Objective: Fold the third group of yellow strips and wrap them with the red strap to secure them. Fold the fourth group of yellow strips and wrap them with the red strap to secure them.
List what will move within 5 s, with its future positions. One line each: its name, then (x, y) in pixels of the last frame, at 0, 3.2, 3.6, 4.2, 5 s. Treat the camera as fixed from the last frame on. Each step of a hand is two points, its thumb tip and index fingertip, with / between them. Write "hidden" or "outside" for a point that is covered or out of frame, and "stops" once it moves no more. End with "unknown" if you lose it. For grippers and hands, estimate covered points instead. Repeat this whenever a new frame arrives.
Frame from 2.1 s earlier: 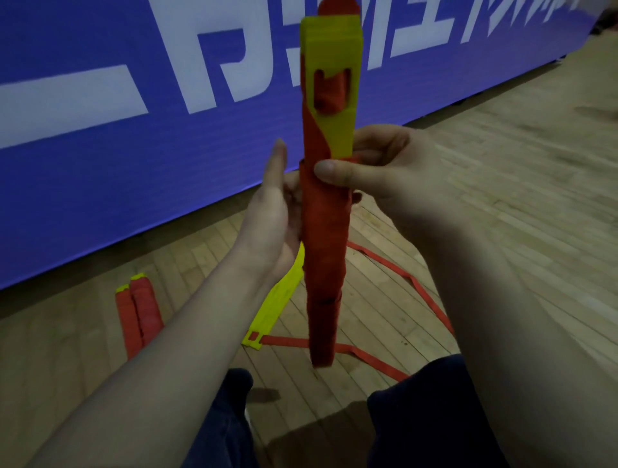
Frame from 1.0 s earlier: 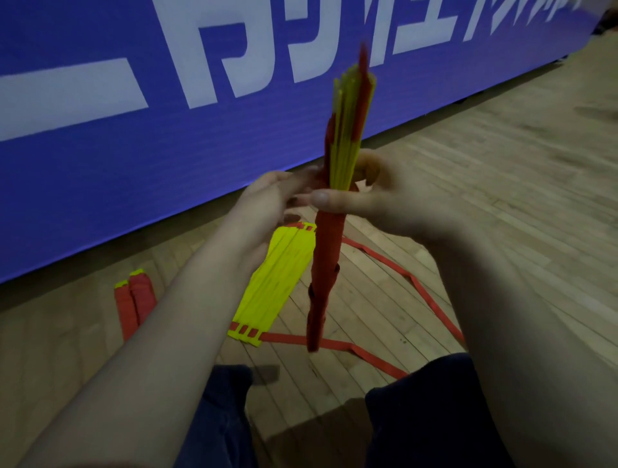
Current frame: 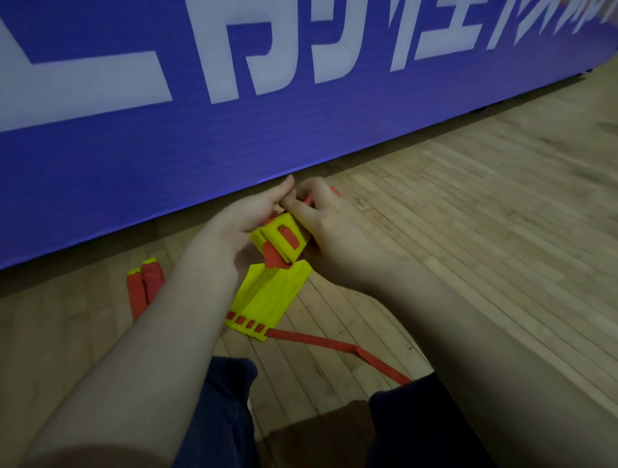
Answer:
yellow strip bundle wrapped in red strap: (295, 227) (136, 342) (138, 325) stops
yellow strips with long red strap: (270, 291) (270, 291) (270, 291) (276, 270) (336, 287)
right hand: (287, 247)/(286, 206) (160, 358)/(158, 364) (248, 312)/(256, 317) (280, 294)/(286, 298) (367, 303)/(372, 305)

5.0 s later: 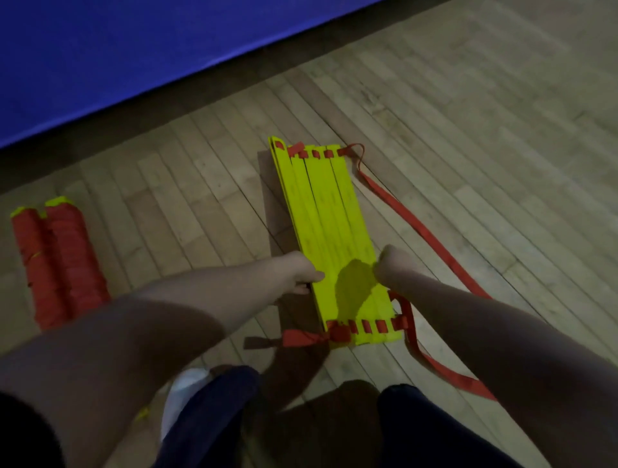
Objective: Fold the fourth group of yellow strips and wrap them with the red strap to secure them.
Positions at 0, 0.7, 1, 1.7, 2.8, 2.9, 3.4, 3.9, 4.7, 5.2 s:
yellow strips with long red strap: (333, 241) (321, 251) (316, 252) (299, 255) (288, 258) (288, 259) (290, 262) (290, 266) (294, 276) (298, 282)
left hand: (323, 272)/(312, 275) (318, 244)/(295, 260) (296, 246)/(285, 260) (263, 254)/(267, 272) (280, 254)/(279, 266) (279, 248)/(279, 262) (281, 252)/(273, 263) (279, 272)/(278, 271) (288, 280)/(289, 280) (303, 271)/(297, 282)
right hand: (376, 264)/(383, 264) (295, 286)/(297, 280) (296, 279)/(299, 285) (292, 296)/(307, 277) (264, 277)/(278, 278) (264, 281)/(280, 280) (266, 286)/(281, 283) (265, 295)/(268, 293) (306, 286)/(323, 286) (309, 304)/(312, 301)

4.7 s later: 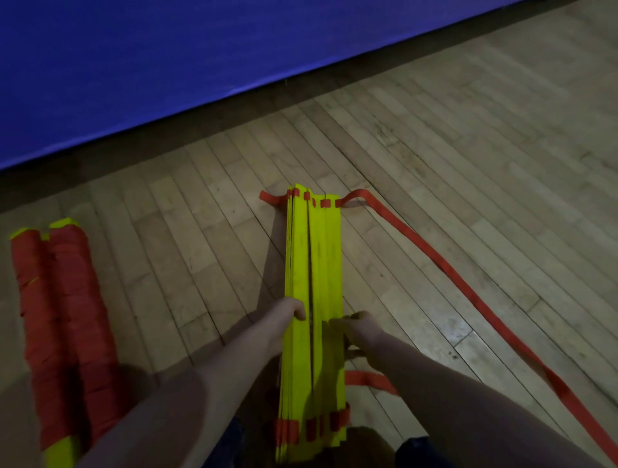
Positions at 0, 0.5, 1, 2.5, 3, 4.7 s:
yellow strips with long red strap: (313, 311) (316, 317) (318, 315) (300, 307) (291, 305) (324, 306)
left hand: (310, 316)/(308, 315) (324, 306)/(313, 316) (310, 288)/(292, 306) (328, 310)/(309, 314) (301, 306)/(303, 307) unknown
right hand: (327, 323)/(343, 322) (330, 343)/(333, 339) (339, 324)/(333, 329) (310, 333)/(307, 326) (338, 412)/(327, 405) (350, 277)/(365, 251)

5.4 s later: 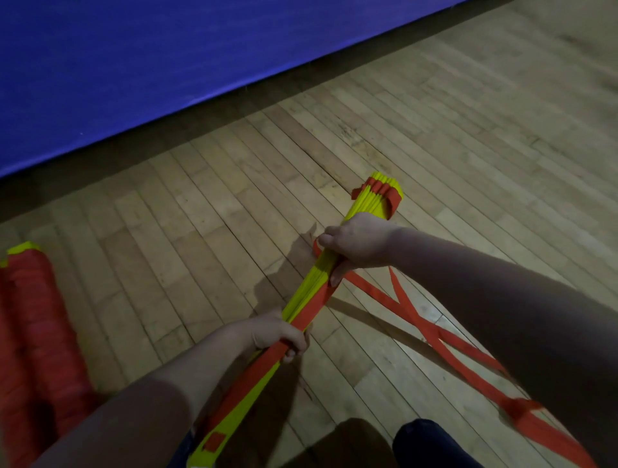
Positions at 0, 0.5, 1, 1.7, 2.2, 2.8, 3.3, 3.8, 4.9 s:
yellow strips with long red strap: (302, 281) (308, 261) (278, 263) (276, 262) (299, 270) (290, 261) (310, 340) hidden hidden

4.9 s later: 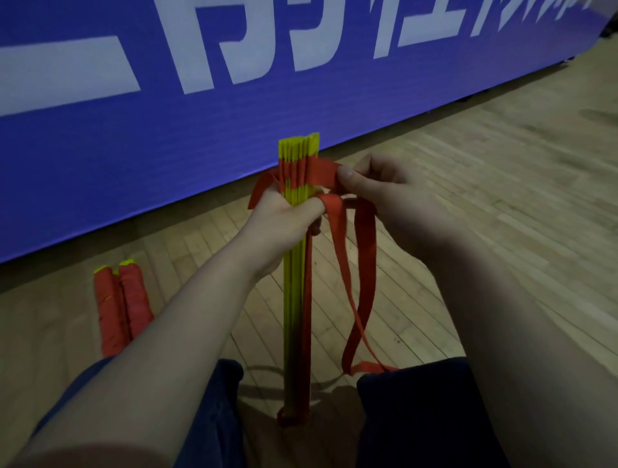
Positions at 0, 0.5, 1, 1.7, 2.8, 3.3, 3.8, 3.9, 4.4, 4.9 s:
yellow strips with long red strap: (297, 270) (284, 263) (296, 265) (281, 253) (277, 266) (285, 257) (282, 267) (282, 267) (293, 281) (307, 288)
left hand: (331, 202)/(331, 203) (336, 204)/(330, 196) (349, 206)/(346, 195) (313, 161)/(312, 182) (333, 175)/(322, 198) (342, 213)/(329, 208) (328, 199)/(312, 204) (335, 201)/(322, 203) (308, 157)/(352, 202) (318, 190)/(365, 220)
right hand: (338, 172)/(347, 188) (344, 181)/(350, 199) (330, 179)/(337, 178) (327, 205)/(338, 196) (345, 164)/(347, 188) (335, 211)/(326, 230) (321, 213)/(328, 203) (325, 204)/(325, 210) (347, 159)/(346, 164) (328, 186)/(317, 198)

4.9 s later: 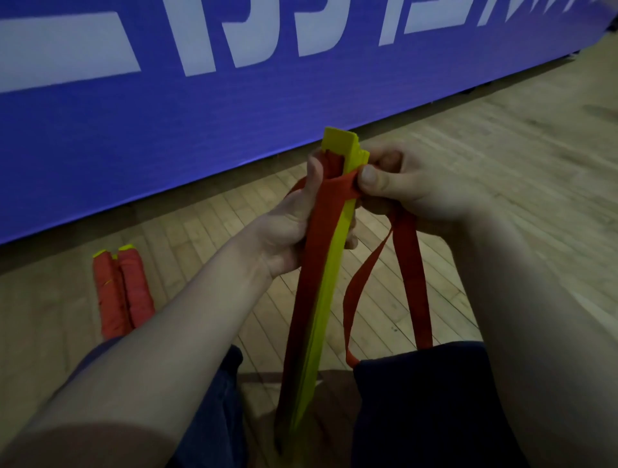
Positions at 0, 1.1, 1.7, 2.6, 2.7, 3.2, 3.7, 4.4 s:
yellow strips with long red strap: (317, 270) (307, 217) (312, 225) (333, 260) (340, 244) (348, 212) (312, 220) (298, 212)
left hand: (333, 171)/(373, 206) (334, 176)/(313, 143) (355, 176)/(333, 141) (347, 165)/(374, 185) (339, 160)/(375, 181) (353, 148)/(362, 140) (326, 139)/(326, 165) (323, 128)/(330, 138)
right hand: (342, 168)/(328, 181) (319, 135)/(325, 137) (368, 140)/(356, 167) (364, 136)/(337, 140) (365, 127)/(357, 130) (334, 122)/(384, 119) (349, 152)/(365, 148) (376, 180)/(375, 180)

